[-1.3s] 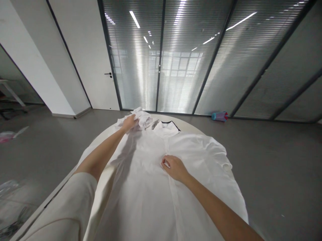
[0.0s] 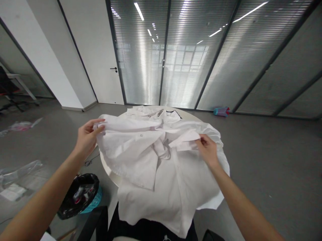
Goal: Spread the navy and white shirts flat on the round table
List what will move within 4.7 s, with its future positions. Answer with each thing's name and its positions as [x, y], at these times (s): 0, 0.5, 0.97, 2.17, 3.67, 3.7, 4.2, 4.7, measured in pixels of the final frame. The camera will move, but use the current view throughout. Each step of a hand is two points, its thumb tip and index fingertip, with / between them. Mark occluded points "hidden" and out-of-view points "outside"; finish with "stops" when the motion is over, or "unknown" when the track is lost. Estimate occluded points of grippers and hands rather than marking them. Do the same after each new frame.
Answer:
white button-up shirt: [143, 146] [155, 154] [146, 143] [139, 150] [139, 146] [139, 147] [167, 185] [189, 201]
left hand: [107, 126]/[104, 121] [87, 142]/[84, 140] [137, 134]/[138, 132] [77, 139]/[80, 137] [111, 122]/[108, 119] [110, 123]/[107, 119] [133, 115]/[78, 73] [166, 94]/[159, 41]
right hand: [195, 138]/[193, 137] [243, 152]/[241, 152] [172, 106]/[171, 87] [240, 141]/[238, 140] [176, 119]/[181, 121] [181, 117]/[185, 119] unknown

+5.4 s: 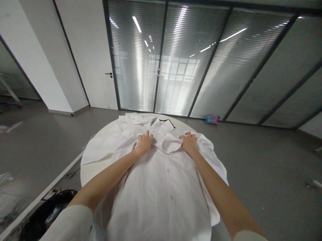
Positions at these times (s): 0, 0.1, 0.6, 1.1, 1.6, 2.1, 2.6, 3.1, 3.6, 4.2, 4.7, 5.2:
white button-up shirt: [161, 191] [161, 189] [161, 169] [163, 174] [163, 179] [164, 179] [167, 173] [162, 176] [158, 177] [162, 177] stops
left hand: [149, 141]/[151, 138] [152, 142]/[153, 141] [151, 128]/[150, 123] [166, 137]/[167, 136] [178, 133]/[182, 132] [183, 130]/[183, 130] [186, 137]/[188, 131] [163, 131]/[163, 126] [119, 143]/[116, 140] [103, 180]/[101, 183] unknown
right hand: [181, 142]/[179, 139] [179, 140]/[177, 139] [173, 124]/[174, 126] [185, 131]/[186, 131] unknown

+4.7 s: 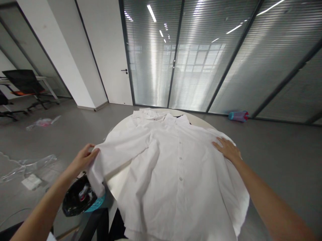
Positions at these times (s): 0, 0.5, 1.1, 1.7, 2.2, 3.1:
white button-up shirt: [176, 173] [177, 173] [178, 161] [177, 166] [177, 179] [180, 193]
right hand: [214, 142]/[217, 138] [214, 143]/[218, 139] [141, 176]/[138, 170] [158, 181]/[152, 179] [230, 224]/[229, 233] [251, 237]/[242, 229]

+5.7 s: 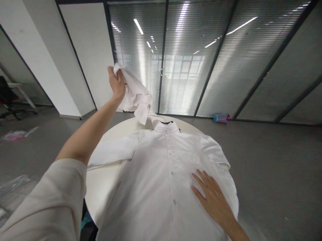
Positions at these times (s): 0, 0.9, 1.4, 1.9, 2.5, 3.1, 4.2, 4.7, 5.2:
white long-sleeved shirt: [134, 95] [136, 150] [141, 130] [177, 153] [166, 160] [161, 166] [175, 3] [168, 207] [166, 198]
left hand: [118, 70]/[123, 73] [113, 153]/[123, 140] [123, 162]/[126, 145] [122, 161]/[123, 150] [97, 138]/[101, 137] [119, 197]/[120, 170] unknown
right hand: [193, 188]/[192, 174] [165, 153]/[159, 141] [151, 93]/[158, 81] [239, 139]/[238, 132] [216, 203]/[198, 179] unknown

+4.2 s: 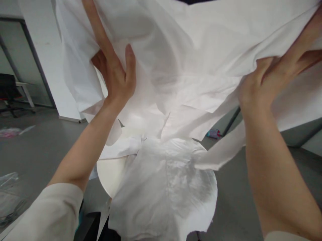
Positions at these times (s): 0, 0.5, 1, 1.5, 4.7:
white long-sleeved shirt: [179, 77] [165, 189] [162, 189] [165, 176] [164, 176]
right hand: [266, 55]/[299, 9] [200, 126]/[202, 124] [180, 148]/[182, 145] [180, 129]/[182, 130] [200, 154]/[201, 151]

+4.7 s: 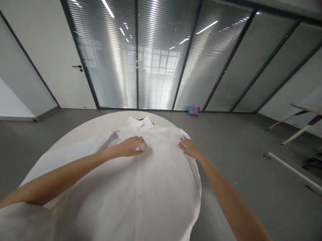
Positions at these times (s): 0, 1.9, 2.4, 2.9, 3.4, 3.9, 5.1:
white long-sleeved shirt: [140, 181] [136, 178] [134, 180] [136, 184] [130, 193] [130, 200] [138, 192]
left hand: [143, 151]/[146, 147] outside outside unknown
right hand: [182, 142]/[183, 139] [81, 153]/[85, 145] [78, 147]/[84, 140] [77, 162]/[82, 158] [80, 163]/[82, 164] [183, 197]/[188, 205] [162, 143]/[166, 135]

